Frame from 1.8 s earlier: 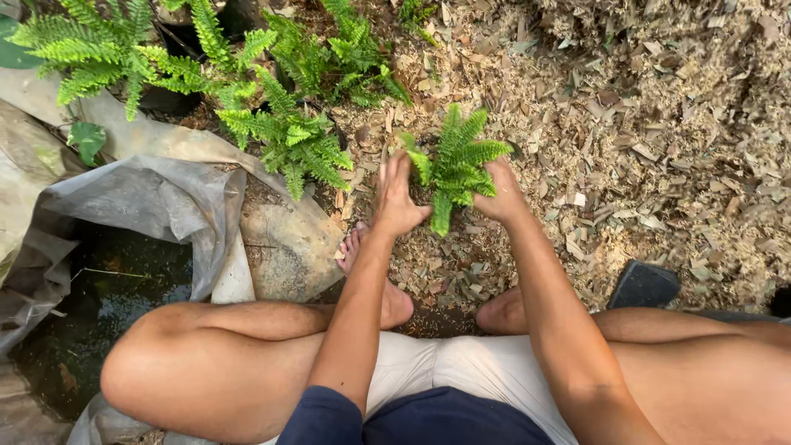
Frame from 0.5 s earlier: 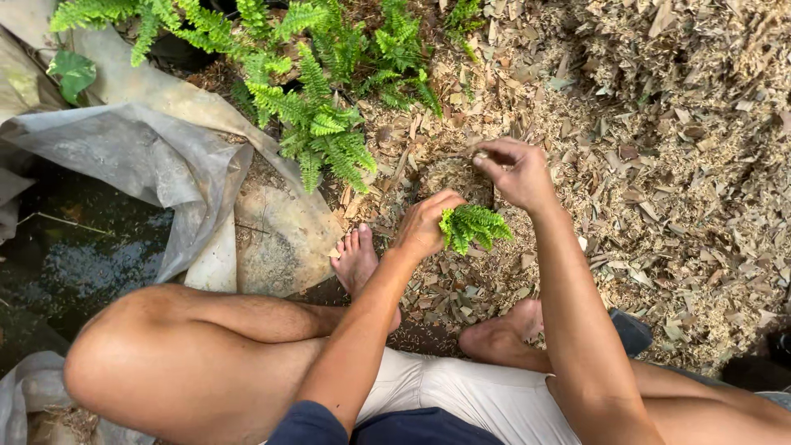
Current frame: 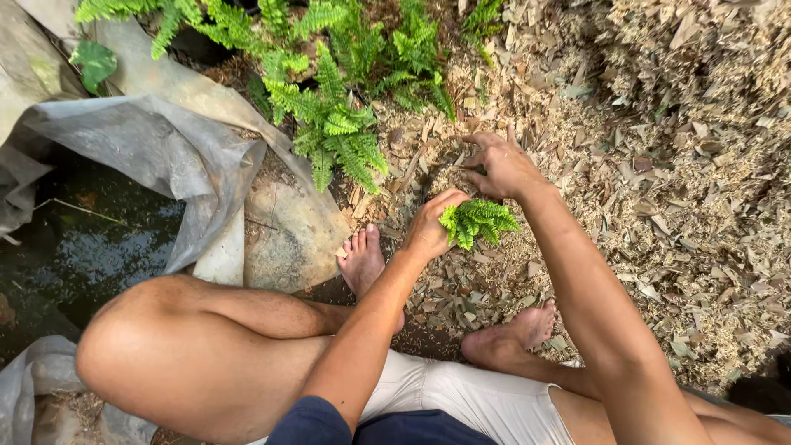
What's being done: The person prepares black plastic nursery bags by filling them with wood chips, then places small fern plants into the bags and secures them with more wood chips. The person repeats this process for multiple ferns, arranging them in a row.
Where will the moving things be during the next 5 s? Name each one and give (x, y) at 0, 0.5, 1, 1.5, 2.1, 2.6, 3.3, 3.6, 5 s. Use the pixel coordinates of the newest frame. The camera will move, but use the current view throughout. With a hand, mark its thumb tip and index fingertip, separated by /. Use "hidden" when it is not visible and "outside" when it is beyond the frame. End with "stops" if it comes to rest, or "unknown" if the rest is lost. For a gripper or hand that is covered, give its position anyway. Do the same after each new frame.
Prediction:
small green fern: (477, 221) (473, 212) (471, 187) (472, 193) (476, 194) (473, 189) (546, 172) outside outside
black plastic nursery bag: (455, 183) (456, 186) (466, 224) (465, 220) (465, 221) (467, 205) (512, 206) outside outside
left hand: (466, 218)/(474, 199) (469, 224)/(471, 192) (488, 208)/(473, 172) (452, 240)/(442, 214) (444, 227)/(443, 223) (436, 197)/(427, 200) (489, 172)/(466, 178) (758, 193)/(673, 194) unknown
right hand: (466, 178)/(462, 169) (461, 176)/(456, 169) (494, 201)/(499, 194) (493, 242)/(493, 220) (485, 246)/(479, 227) (492, 217)/(491, 207) (543, 217)/(537, 197) outside outside

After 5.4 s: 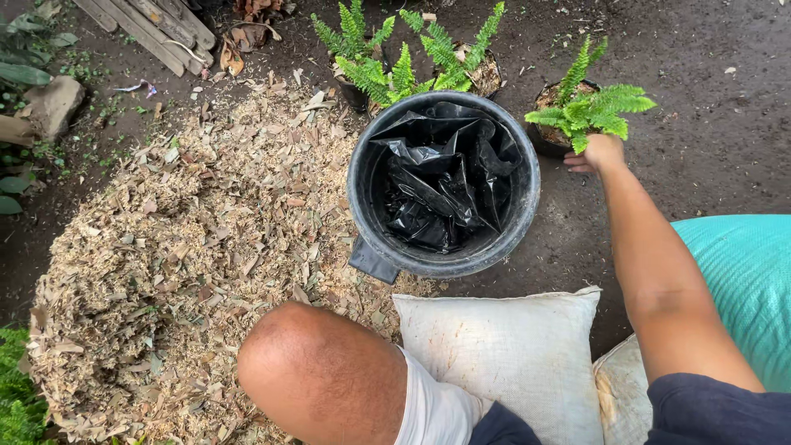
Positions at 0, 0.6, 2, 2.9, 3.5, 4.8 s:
right hand: (578, 126)/(569, 133) (414, 137)/(419, 118) (259, 409)/(230, 368) (177, 285)/(179, 229) (171, 244)/(187, 204) (197, 312)/(218, 278)

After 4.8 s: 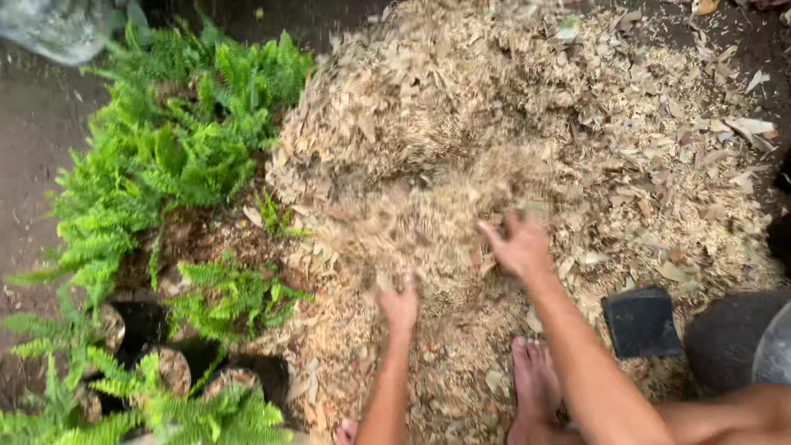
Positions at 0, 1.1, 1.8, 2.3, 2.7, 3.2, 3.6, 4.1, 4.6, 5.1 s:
black plastic nursery bag: hidden hidden outside (382, 300) (383, 341) (392, 333) (385, 333) (366, 321) (354, 327) (369, 335)
left hand: (410, 261)/(394, 271) (440, 326)/(425, 293) (464, 322)/(445, 282) (361, 339)/(320, 323) (351, 345)/(339, 330) (350, 348)/(338, 340) (345, 346)/(322, 336) (381, 348)/(345, 340) (353, 378)/(356, 365) (376, 389)/(367, 371)
right hand: (468, 215)/(494, 197) outside outside (417, 333)/(394, 328) (391, 364)/(385, 352) (395, 351)/(395, 326) (405, 319)/(413, 287) (395, 305)/(395, 288) (380, 331)/(365, 336) (375, 362)/(362, 352)

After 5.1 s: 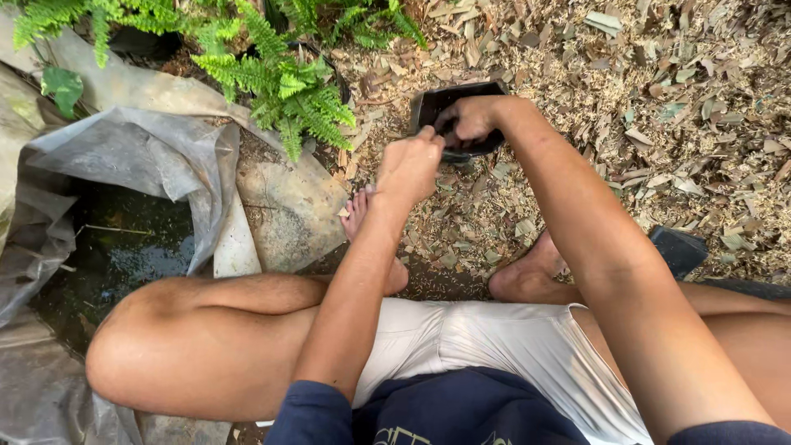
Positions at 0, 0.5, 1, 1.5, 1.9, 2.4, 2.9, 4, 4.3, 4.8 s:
black plastic nursery bag: (459, 120) (463, 115) (465, 136) (498, 136) (494, 135) (485, 120) (483, 124) (476, 125) (469, 123) (468, 121)
left hand: (431, 172)/(433, 152) (456, 171)/(449, 162) (427, 131)/(414, 106) (472, 109)/(462, 100) (463, 99)/(458, 90) (456, 87)/(452, 86) (443, 95)/(441, 91) (437, 135)/(426, 141) (454, 164)/(439, 158) (465, 172)/(460, 168)
right hand: (448, 148)/(433, 135) (463, 152)/(460, 127) (479, 161)/(487, 132) (547, 134)/(570, 69) (611, 81)/(634, 59) (470, 130)/(485, 82) (485, 133)/(478, 125) (440, 147)/(439, 139) (471, 136)/(454, 132) (469, 156)/(464, 150)

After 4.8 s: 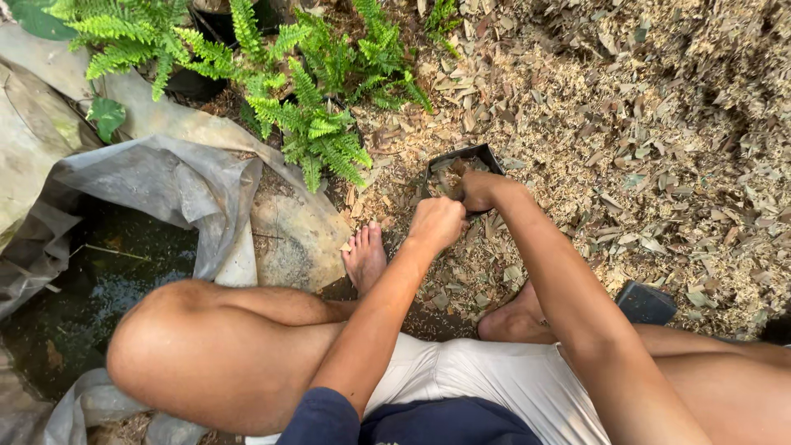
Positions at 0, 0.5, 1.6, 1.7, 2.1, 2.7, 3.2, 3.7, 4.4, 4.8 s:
left hand: (459, 221)/(455, 217) (446, 152)/(447, 155) (491, 201)/(491, 207) (504, 196)/(494, 199) (454, 151)/(432, 138) (417, 150)/(407, 130) (420, 167)/(405, 141) (429, 182)/(412, 158) (421, 166)/(404, 140) (419, 143)/(404, 123)
right hand: (463, 208)/(459, 203) (454, 184)/(453, 178) (525, 129)/(522, 125) (534, 147)/(553, 123) (549, 160)/(563, 145) (507, 106)/(510, 101) outside outside outside outside

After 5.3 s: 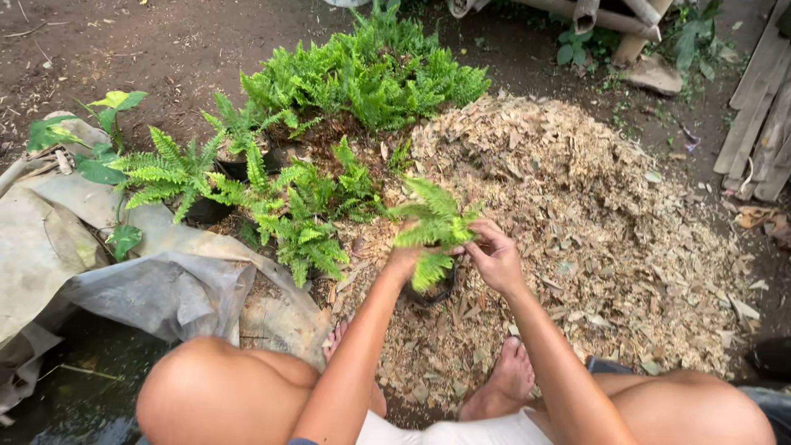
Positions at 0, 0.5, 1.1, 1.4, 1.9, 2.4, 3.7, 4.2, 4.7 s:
small green fern: (433, 226) (426, 245) (424, 252) (410, 249) (412, 250) (443, 297) (435, 274) (423, 267) (421, 263)
left hand: (456, 245)/(440, 211) (447, 259)/(446, 252) (436, 268)/(428, 262) (434, 266)/(408, 257) (428, 266)/(419, 259) (436, 307)/(443, 284) (433, 289)/(437, 274) (434, 284)/(430, 277) (439, 290)/(419, 263)
right hand: (463, 240)/(461, 223) (447, 268)/(446, 252) (479, 266)/(499, 250) (460, 303)/(492, 266) (458, 289)/(473, 243) (488, 259)/(488, 235) (455, 282)/(452, 277) (482, 240)/(494, 200) (489, 290)/(507, 263)

